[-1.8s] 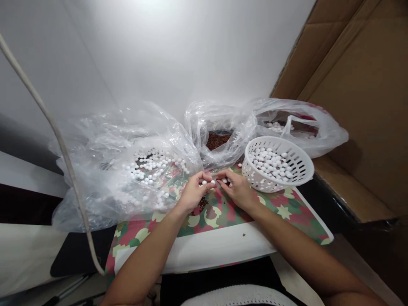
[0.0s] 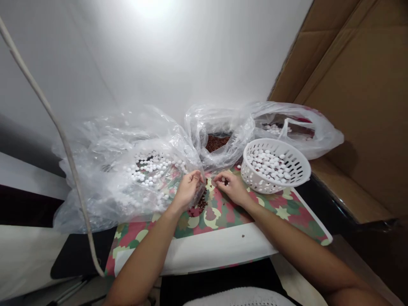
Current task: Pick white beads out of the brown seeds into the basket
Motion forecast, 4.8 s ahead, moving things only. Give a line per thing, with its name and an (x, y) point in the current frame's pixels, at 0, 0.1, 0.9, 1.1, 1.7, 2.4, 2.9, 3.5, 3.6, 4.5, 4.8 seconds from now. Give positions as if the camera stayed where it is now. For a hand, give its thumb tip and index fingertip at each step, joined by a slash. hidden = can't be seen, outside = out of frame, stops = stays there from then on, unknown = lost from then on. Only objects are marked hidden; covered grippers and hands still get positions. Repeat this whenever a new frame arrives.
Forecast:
white bead: hidden hidden hidden hidden hidden hidden (188, 178) (206, 180) stops
left hand: (201, 170)/(202, 182) (201, 170)/(203, 179) (215, 184)/(209, 185) (213, 185)/(208, 185) (210, 185)/(207, 186) (197, 175)/(194, 179) (190, 169)/(191, 173) (209, 179)/(207, 179) stops
right hand: (215, 183)/(214, 182) (213, 186)/(211, 184) (215, 181)/(214, 181) (215, 181)/(213, 179) (215, 184)/(210, 183) (257, 156)/(256, 150) (206, 185)/(202, 186) (220, 188)/(221, 188) (220, 185)/(220, 185) (212, 182)/(211, 181) (212, 182)/(211, 181)

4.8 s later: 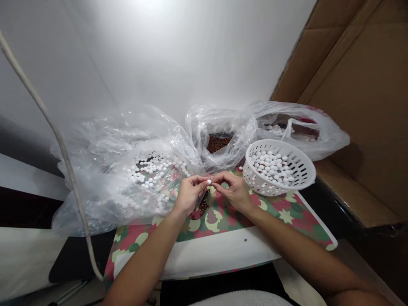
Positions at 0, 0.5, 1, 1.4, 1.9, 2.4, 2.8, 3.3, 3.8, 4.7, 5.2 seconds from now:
white bead: hidden hidden hidden hidden hidden hidden (189, 186) (204, 180) (209, 184) (209, 186) hidden
left hand: (211, 181)/(209, 180) (209, 176)/(205, 177) (209, 180)/(201, 179) (211, 182)/(209, 177) (212, 182)/(209, 180) (213, 182)/(206, 183) (189, 183)/(187, 182) (207, 180)/(204, 177) (212, 184)/(210, 182) (212, 184)/(203, 179) (165, 161)/(162, 159)
right hand: (214, 184)/(213, 183) (217, 179)/(214, 176) (220, 189)/(219, 188) (216, 185)/(215, 184) (213, 185)/(214, 185) (213, 185)/(209, 182) (219, 180)/(220, 184) (215, 188)/(216, 189) (215, 187)/(215, 187) (213, 187)/(210, 183) (273, 159)/(270, 152)

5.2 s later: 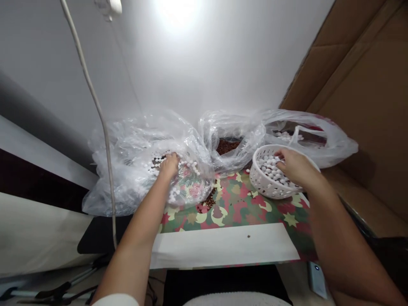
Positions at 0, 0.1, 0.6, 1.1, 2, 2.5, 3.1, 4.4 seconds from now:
left hand: (178, 158)/(175, 156) (180, 158)/(179, 154) (174, 157)/(174, 158) (216, 172)/(218, 172) (217, 173)/(216, 177) (217, 173)/(216, 178) (210, 171)/(210, 169) (216, 172)/(217, 175)
right hand: (279, 161)/(276, 155) (275, 160)/(271, 155) (223, 186)/(221, 187) (224, 177)/(224, 173) (220, 179)/(220, 178) (220, 180)/(215, 175) (221, 181)/(218, 179) (228, 184)/(224, 185)

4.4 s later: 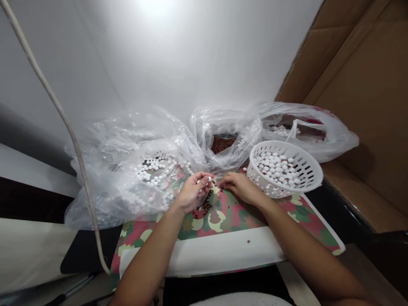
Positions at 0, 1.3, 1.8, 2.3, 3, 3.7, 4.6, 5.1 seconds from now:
bunch of white beads: (205, 182) (204, 183) (203, 182) (207, 182) (215, 182) (205, 182) (218, 183) (226, 180)
right hand: (224, 186)/(221, 187) (218, 181)/(216, 178) (223, 190)/(224, 190) (219, 182)/(219, 183) (218, 182)/(217, 180) (218, 185)/(218, 185) (216, 184)/(215, 180) (217, 178)/(218, 181)

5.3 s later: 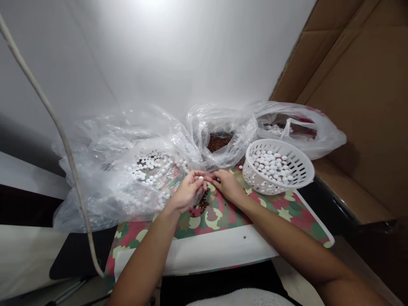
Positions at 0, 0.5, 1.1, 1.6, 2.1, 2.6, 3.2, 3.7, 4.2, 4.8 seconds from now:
left hand: (207, 178)/(205, 176) (212, 177)/(208, 176) (212, 177)/(209, 177) (212, 178)/(210, 179) (208, 172)/(203, 175) (206, 173)/(201, 171) (212, 178)/(206, 179) (213, 178)/(204, 180) (154, 156)/(155, 161) (168, 154)/(167, 155)
right hand: (211, 181)/(212, 181) (218, 173)/(217, 173) (215, 182)/(215, 181) (212, 181)/(212, 178) (219, 172)/(218, 173) (212, 183)/(210, 183) (211, 183)/(214, 182) (212, 183)/(206, 178) (268, 159)/(263, 154) (212, 191)/(208, 188)

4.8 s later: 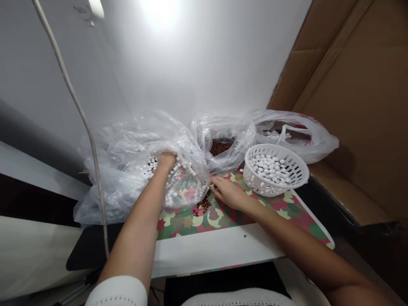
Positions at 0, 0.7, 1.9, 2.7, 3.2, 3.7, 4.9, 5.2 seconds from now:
handful of white beads: hidden (169, 169) (205, 181) (206, 181) (205, 187) (207, 182) (200, 187) (201, 186)
left hand: (174, 158)/(173, 159) (171, 161)/(170, 163) (213, 174)/(211, 178) (215, 175)/(212, 178) (211, 177)/(212, 176) (215, 177)/(214, 179) (208, 174)/(208, 174) (211, 176)/(209, 180)
right hand: (215, 191)/(211, 189) (219, 189)/(221, 189) (216, 182)/(216, 181) (215, 184)/(212, 179) (225, 193)/(225, 192) (219, 180)/(218, 181) (218, 188)/(217, 186) (217, 187)/(218, 188)

